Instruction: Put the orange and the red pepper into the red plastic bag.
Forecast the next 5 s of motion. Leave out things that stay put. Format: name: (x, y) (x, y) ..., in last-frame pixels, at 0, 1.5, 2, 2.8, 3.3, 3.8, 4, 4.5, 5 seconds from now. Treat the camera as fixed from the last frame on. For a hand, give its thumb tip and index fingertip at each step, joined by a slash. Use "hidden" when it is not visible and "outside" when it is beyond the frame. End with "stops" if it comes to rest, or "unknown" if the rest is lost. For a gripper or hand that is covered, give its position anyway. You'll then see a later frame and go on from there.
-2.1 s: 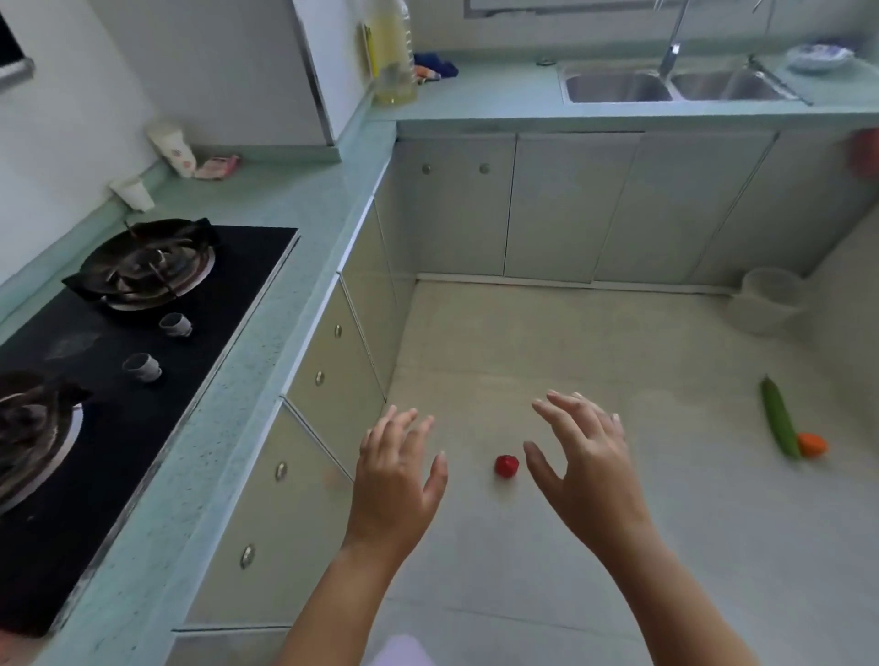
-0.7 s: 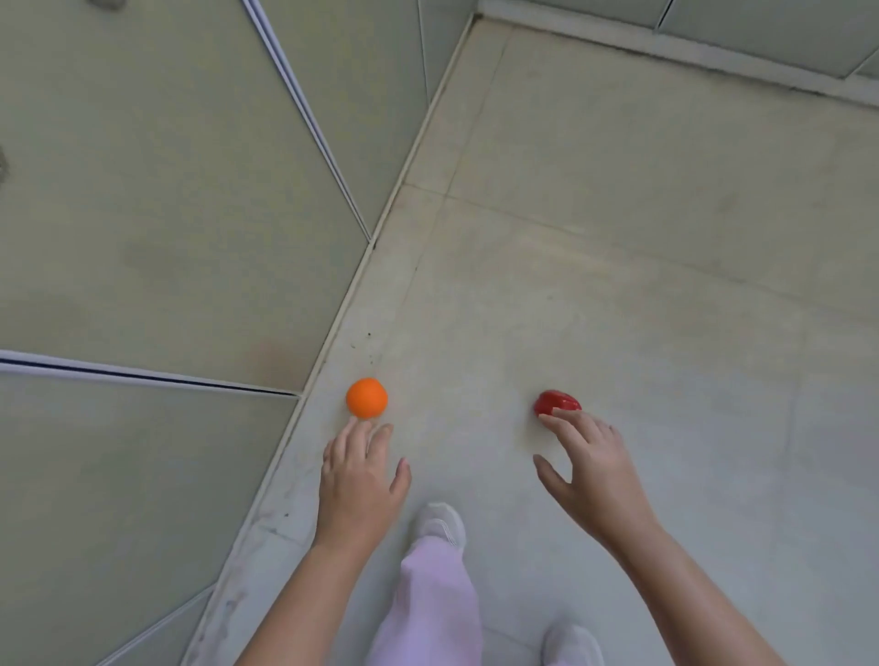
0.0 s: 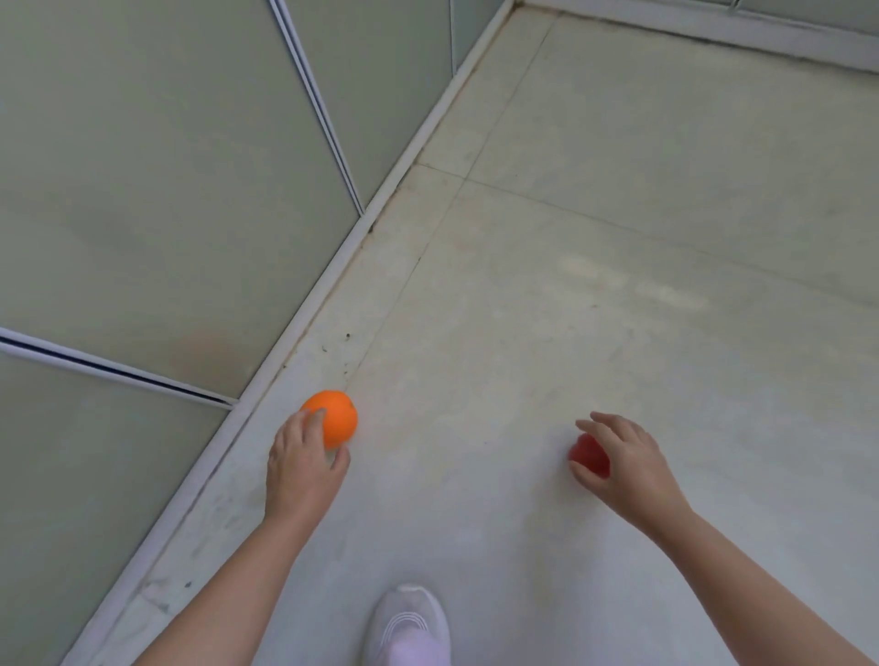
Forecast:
round orange: (330, 417) (356, 463) (357, 130) hidden hidden hidden hidden hidden hidden
red bell pepper: (591, 455) (596, 452) outside hidden hidden hidden hidden hidden hidden
left hand: (339, 453)/(318, 421) (380, 474)/(345, 433) (458, 215)/outside unknown
right hand: (575, 470)/(581, 430) (582, 474)/(585, 427) outside unknown

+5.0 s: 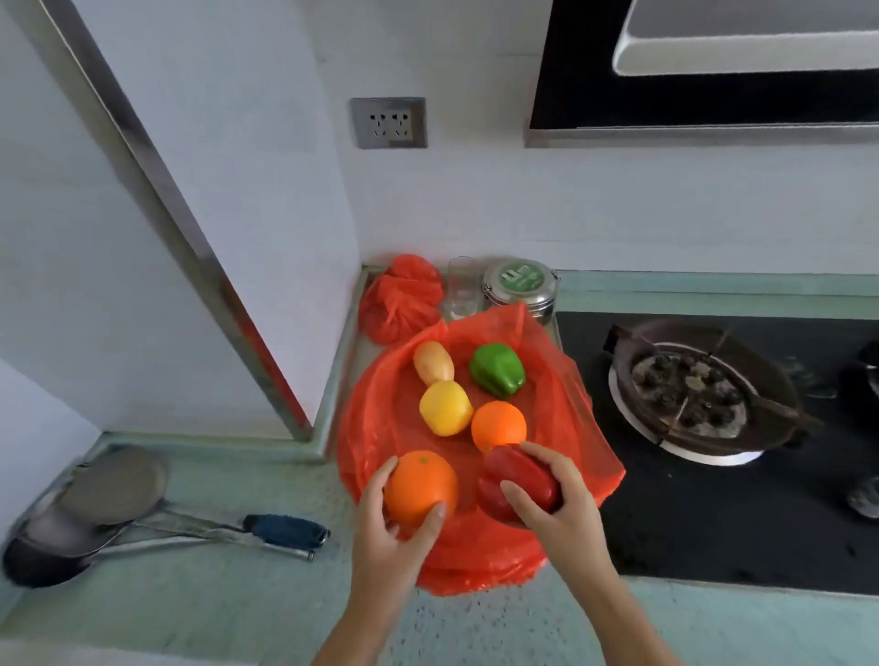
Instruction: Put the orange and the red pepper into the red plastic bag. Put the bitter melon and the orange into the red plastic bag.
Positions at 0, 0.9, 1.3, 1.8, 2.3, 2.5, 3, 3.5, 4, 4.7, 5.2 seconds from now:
round orange: (420, 489) (450, 441) (466, 430) (478, 436) (476, 431) (476, 431) (476, 431) (476, 431) (476, 431) hidden hidden
red bell pepper: (516, 483) (513, 415) (526, 409) (535, 411) (539, 415) (539, 415) (539, 415) (539, 415) (539, 415) hidden hidden
left hand: (444, 509)/(403, 458) (485, 442)/(443, 409) (497, 424)/(457, 392) (511, 428)/(474, 392) (511, 423)/(493, 396) (517, 425)/(507, 397) (550, 446)/(556, 410) (607, 539)/(632, 500) outside unknown
right hand: (500, 485)/(516, 445) (498, 426)/(510, 391) (517, 413)/(524, 385) (528, 415)/(536, 387) (548, 405)/(550, 385) (563, 409)/(562, 389) (601, 460)/(622, 433) (679, 606)/(720, 575) outside unknown

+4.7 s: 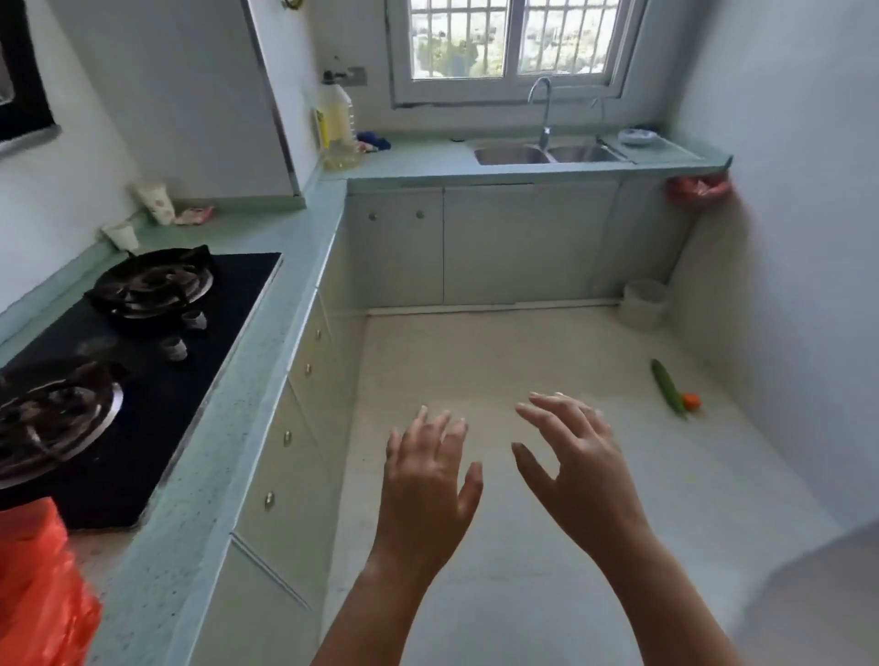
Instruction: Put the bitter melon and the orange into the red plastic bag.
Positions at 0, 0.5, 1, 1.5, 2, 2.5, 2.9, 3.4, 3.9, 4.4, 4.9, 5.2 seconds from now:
left hand: (473, 460)/(461, 427) (661, 437)/(642, 413) (695, 304)/(686, 297) (698, 267)/(691, 264) (738, 218)/(732, 217) (762, 198)/(757, 198) (769, 190)/(762, 190) (751, 228)/(737, 230) (705, 317)/(693, 319) (669, 370)/(659, 365) (678, 390)/(660, 382) (677, 392)/(661, 383)
right hand: (516, 440)/(518, 410) (723, 437)/(720, 412) (747, 306)/(754, 301) (726, 265)/(731, 263) (759, 218)/(760, 219) (793, 196)/(795, 200) (800, 187)/(800, 189) (782, 228)/(775, 230) (723, 318)/(719, 319) (694, 372)/(689, 374) (691, 395)/(686, 391) (688, 398)/(685, 391)

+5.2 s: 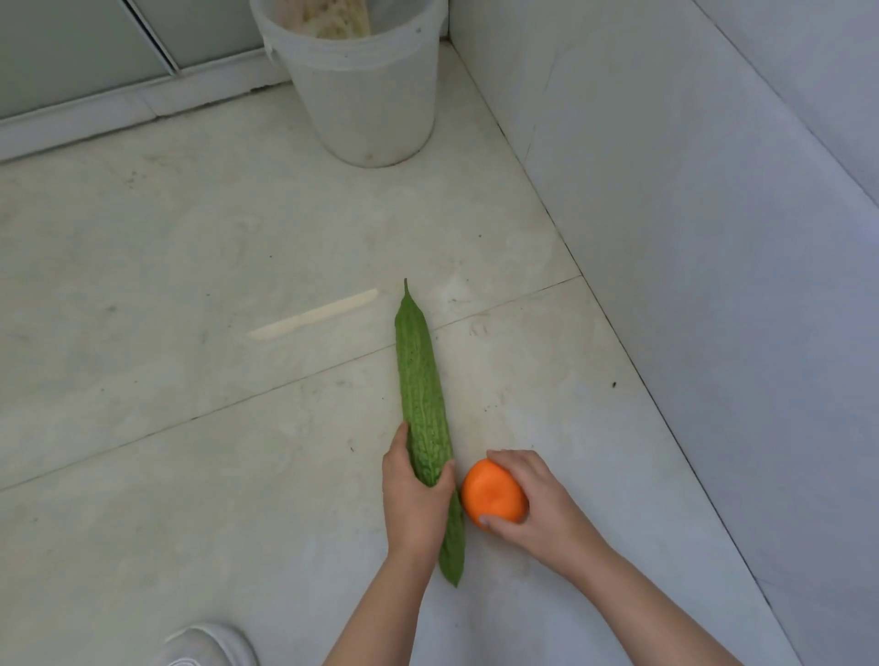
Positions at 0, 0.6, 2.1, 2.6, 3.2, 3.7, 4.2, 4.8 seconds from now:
green bitter melon: (429, 437) (400, 446) hidden hidden hidden hidden hidden hidden
left hand: (452, 462)/(404, 420) (415, 463)/(376, 419) unknown

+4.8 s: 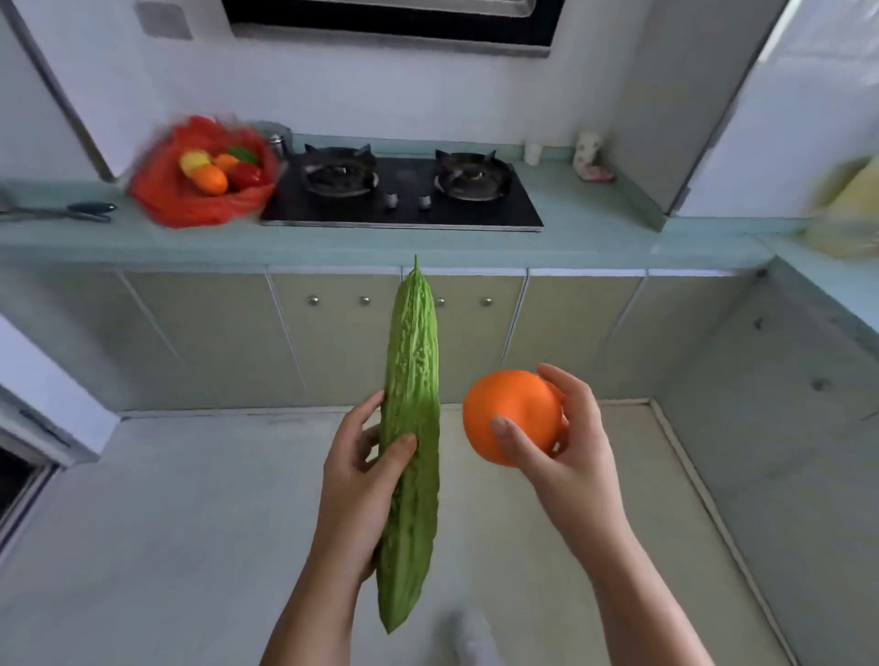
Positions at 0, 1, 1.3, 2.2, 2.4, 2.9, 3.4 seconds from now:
green bitter melon: (409, 448) (194, 231) (112, 195) (146, 152) (167, 159) (189, 179) (186, 168)
smooth, slightly flattened orange: (512, 417) (266, 198) (169, 159) (176, 130) (196, 134) (214, 147) (215, 146)
left hand: (411, 435)/(397, 386) (198, 224)/(173, 201) (117, 191)/(92, 167) (154, 150)/(134, 137) (175, 155)/(156, 146) (200, 179)/(181, 173) (190, 167)/(180, 156)
right hand: (497, 430)/(532, 365) (258, 203)/(267, 172) (152, 158)/(173, 141) (163, 129)/(182, 115) (184, 132)/(203, 120) (202, 145)/(221, 136) (203, 146)/(220, 135)

